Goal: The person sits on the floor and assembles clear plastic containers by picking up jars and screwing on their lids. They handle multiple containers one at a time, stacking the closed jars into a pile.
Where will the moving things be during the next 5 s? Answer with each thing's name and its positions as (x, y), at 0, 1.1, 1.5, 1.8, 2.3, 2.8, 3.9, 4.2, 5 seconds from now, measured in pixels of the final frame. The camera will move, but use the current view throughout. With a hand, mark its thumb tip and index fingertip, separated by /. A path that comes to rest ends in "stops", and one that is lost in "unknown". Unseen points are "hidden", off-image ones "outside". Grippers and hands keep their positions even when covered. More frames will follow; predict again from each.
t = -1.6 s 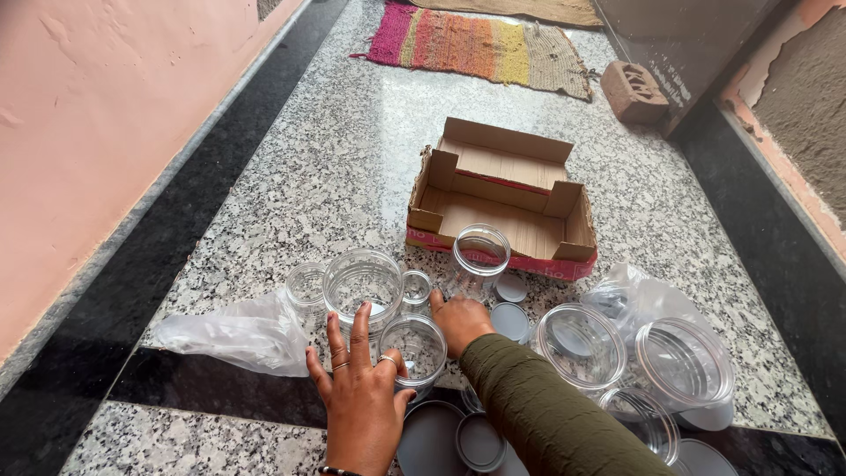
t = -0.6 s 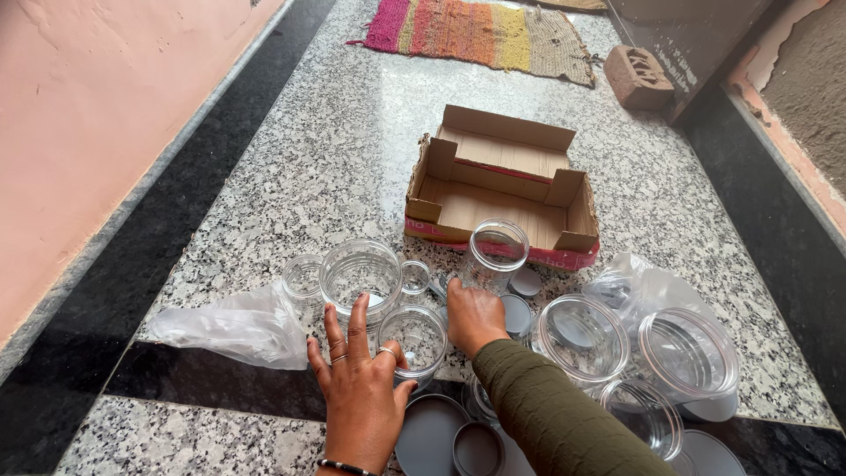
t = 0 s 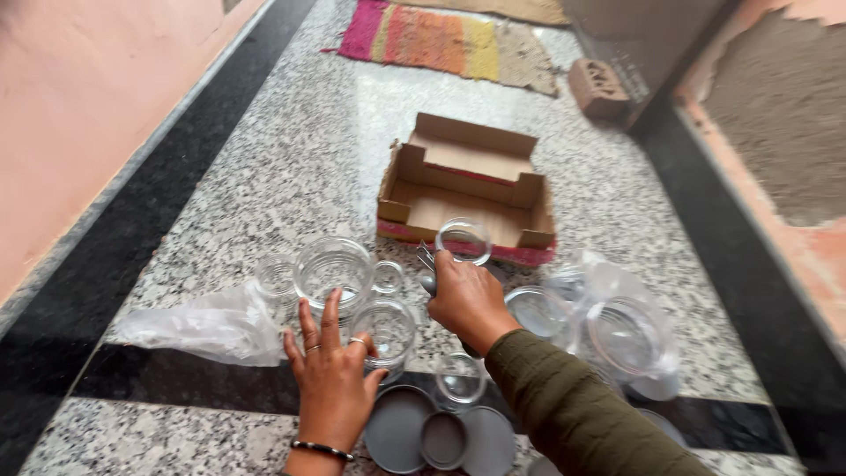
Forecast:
grey measuring spoon set: (427, 267) outside outside stops
small grey lid: (545, 469) (545, 469) (545, 469) (545, 469) outside outside outside (544, 467) (514, 469)
small clear ribbed jar: hidden (602, 452) (602, 452) (602, 452) (602, 452) (602, 452) outside (488, 453) (470, 457)
left hand: (386, 372)/(372, 350) (418, 399)/(407, 345) (418, 455)/(417, 435) (405, 472)/(408, 438) (408, 468)/(412, 435) (410, 468)/(412, 440) outside/(482, 444) (483, 436)/(471, 410) (467, 421)/(456, 422)
right hand: (442, 294)/(448, 273) outside/(630, 441) outside outside outside outside outside outside/(548, 449) outside/(520, 453)

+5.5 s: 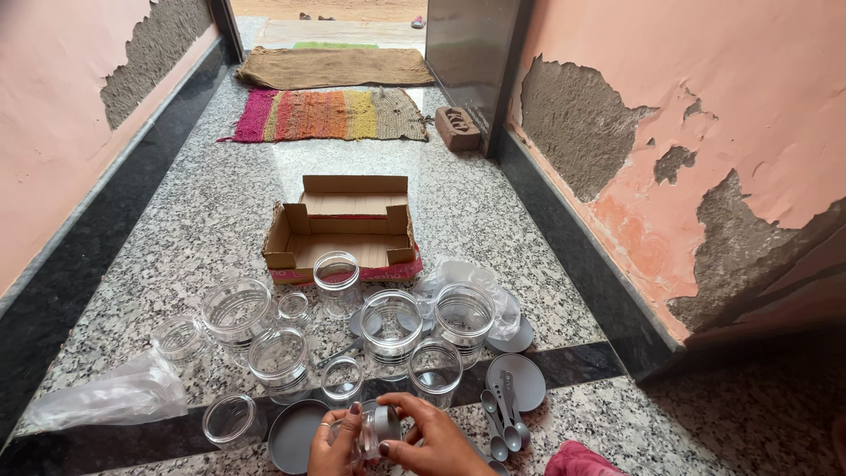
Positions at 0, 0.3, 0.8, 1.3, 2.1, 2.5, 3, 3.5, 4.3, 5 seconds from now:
small grey lid: (387, 426) (390, 431) (390, 428) (392, 430) (405, 431) (390, 424) (390, 425) (393, 420) (395, 413) (425, 382)
small clear ribbed jar: (364, 432) (366, 435) (365, 431) (368, 434) (380, 432) (368, 430) (370, 431) (371, 425) (373, 419) (396, 379)
left hand: (354, 407)/(356, 415) (359, 407)/(358, 417) (359, 405)/(360, 415) (361, 402)/(365, 415) (385, 403)/(373, 417) (360, 396)/(363, 408) (361, 397)/(370, 410) (361, 393)/(366, 409) (361, 385)/(367, 398) (271, 416)/(239, 404)
right hand: (386, 445)/(383, 402) (384, 424)/(388, 416) (386, 431)/(388, 402) (387, 436)/(391, 416) (409, 396)/(396, 409) (390, 439)/(389, 409) (387, 431)/(392, 408) (392, 422)/(396, 408) (391, 423)/(394, 394) (426, 377)/(424, 369)

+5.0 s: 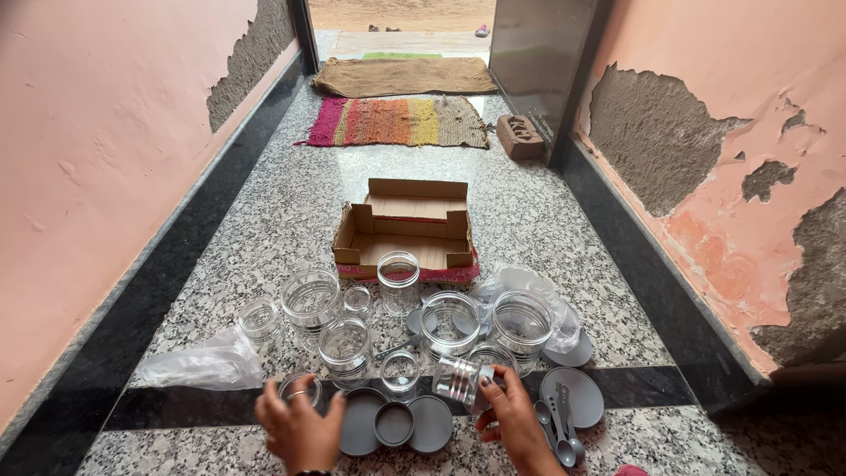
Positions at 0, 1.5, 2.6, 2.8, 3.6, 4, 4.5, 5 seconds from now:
small grey lid: (484, 386) (450, 412) (463, 370) (457, 379) (347, 385) (365, 377) (379, 377) (376, 379)
small clear ribbed jar: (456, 379) hidden (457, 388) (451, 398) (344, 403) (360, 394) (371, 392) (370, 393)
medium clear jar: (300, 393) (443, 423) (454, 393) (448, 401) (342, 398) (354, 388) (360, 380) (360, 379)
left hand: (339, 400)/(311, 385) (463, 438)/(424, 370) (426, 385)/(414, 373) (414, 386)/(442, 385) (310, 391)/(345, 383) (325, 387)/(351, 374) (332, 378)/(358, 362) (329, 377)/(356, 364)
right hand: (487, 380)/(484, 373) (450, 440)/(449, 385) (456, 418)/(480, 345) (450, 427)/(468, 354) (469, 419)/(476, 373) (426, 343)/(422, 328) (440, 299)/(441, 290) (430, 312)/(426, 302)

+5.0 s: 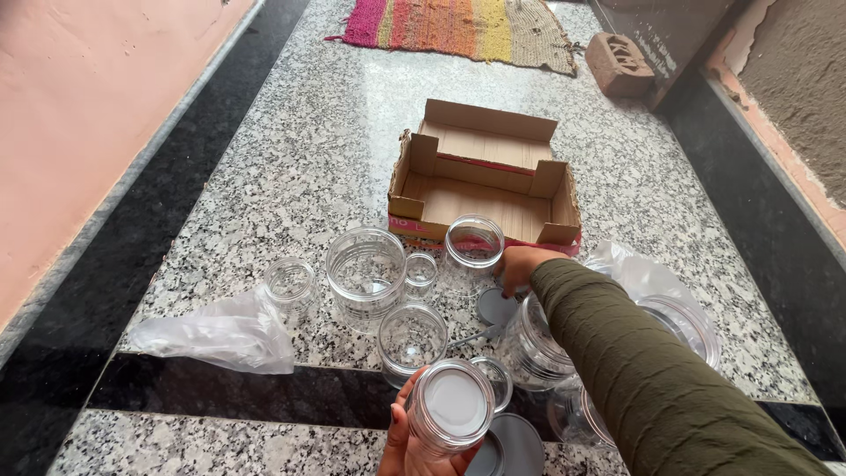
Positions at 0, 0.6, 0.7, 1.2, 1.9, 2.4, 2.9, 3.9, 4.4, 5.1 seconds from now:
small grey lid: (455, 401) (450, 386) (458, 392) (509, 445) (504, 440) (455, 414) (446, 390) (419, 389) (415, 391) (400, 412)
small clear ribbed jar: (446, 419) (441, 411) (449, 417) (486, 456) (478, 455) (442, 437) (431, 412) (408, 410) (406, 414) (393, 436)
medium clear jar: (447, 416) (457, 468) outside outside outside outside outside (403, 438) (412, 465) outside
small grey lid: (504, 280) (586, 303) (607, 379) outside (611, 469) outside outside stops
small clear ribbed jar: (490, 383) (490, 383) (490, 383) (490, 383) (490, 383) (490, 383) (490, 383) (480, 368) (489, 360) (459, 348)
left hand: (392, 393)/(423, 368) (394, 398)/(416, 368) (399, 405)/(425, 374) (471, 475)/(466, 419) (451, 463)/(459, 415) (400, 433)/(429, 412) (388, 413)/(429, 402) (361, 405)/(422, 393) (357, 404)/(423, 388) (351, 427)/(401, 412)
right hand: (509, 296)/(500, 278) (583, 327)/(571, 280) (603, 401)/(593, 337) outside/(564, 450) outside/(591, 428) outside/(545, 458) (505, 402)/(501, 366) (484, 320)/(479, 309) (495, 318)/(493, 301) outside

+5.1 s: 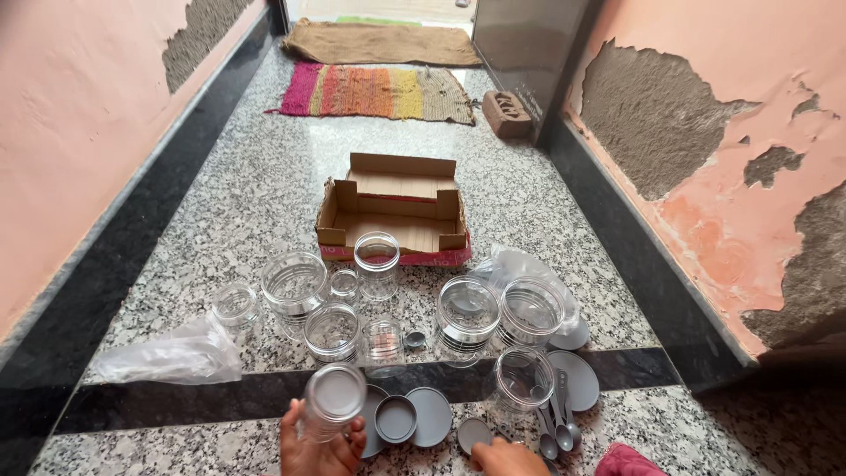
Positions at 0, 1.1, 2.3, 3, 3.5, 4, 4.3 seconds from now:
small grey lid: (337, 391) (325, 389) hidden (405, 426) (399, 427) (390, 428) (390, 428)
small clear ribbed jar: (330, 407) (322, 406) (392, 416) (400, 440) hidden hidden hidden
medium clear jar: (330, 405) (308, 402) (383, 422) (410, 450) (442, 456) stops
small grey lid: (475, 434) (475, 434) (475, 434) (475, 434) (475, 434) (458, 411) (453, 406)
small clear ribbed jar: (344, 287) (344, 287) (463, 371) (474, 408) (471, 397) (426, 392) (420, 396)
left hand: (294, 401)/(338, 391) (286, 404)/(335, 388) (398, 443)/(380, 394) (386, 419)/(388, 391) (455, 436)/(415, 377) (442, 416)/(410, 366) (436, 416)/(411, 361)
right hand: (477, 471)/(478, 463) (407, 360)/(403, 343) (487, 384)/(490, 379) (489, 418)/(492, 411) (485, 412)/(488, 406) (471, 423)/(458, 390) (460, 422)/(456, 383)

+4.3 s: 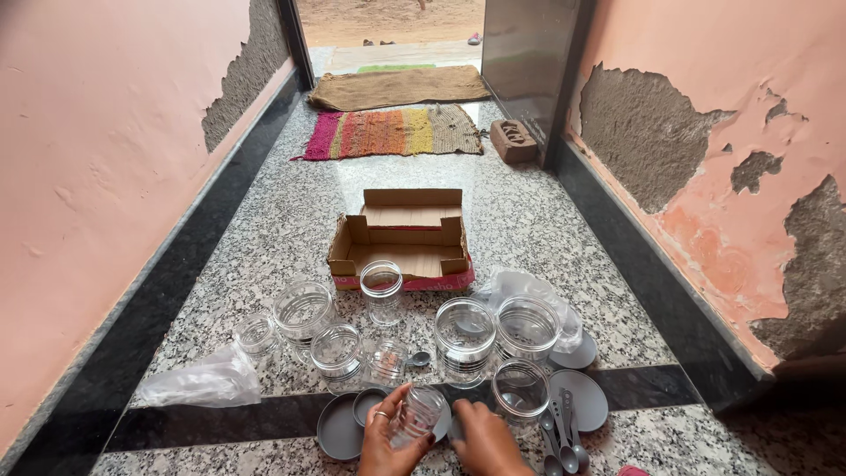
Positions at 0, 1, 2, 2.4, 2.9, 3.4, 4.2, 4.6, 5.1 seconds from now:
small grey lid: (456, 427) (474, 409) (479, 416) (474, 416) (468, 410) (479, 412) (476, 422) stops
small clear ribbed jar: (416, 415) (441, 415) (444, 422) (441, 424) (436, 419) (449, 423) (445, 429) stops
left hand: (431, 435)/(407, 381) (442, 429)/(431, 386) (451, 440)/(436, 392) (448, 438)/(434, 395) (446, 435)/(432, 389) (459, 443)/(445, 395) (458, 453)/(451, 401) stops
right hand: (461, 442)/(456, 403) (488, 437)/(465, 381) (476, 402)/(474, 397) (474, 405)/(470, 390) (485, 415)/(483, 375) (478, 406)/(472, 399) (477, 391)/(464, 404) (470, 398)/(461, 407) (474, 395)/(464, 415)

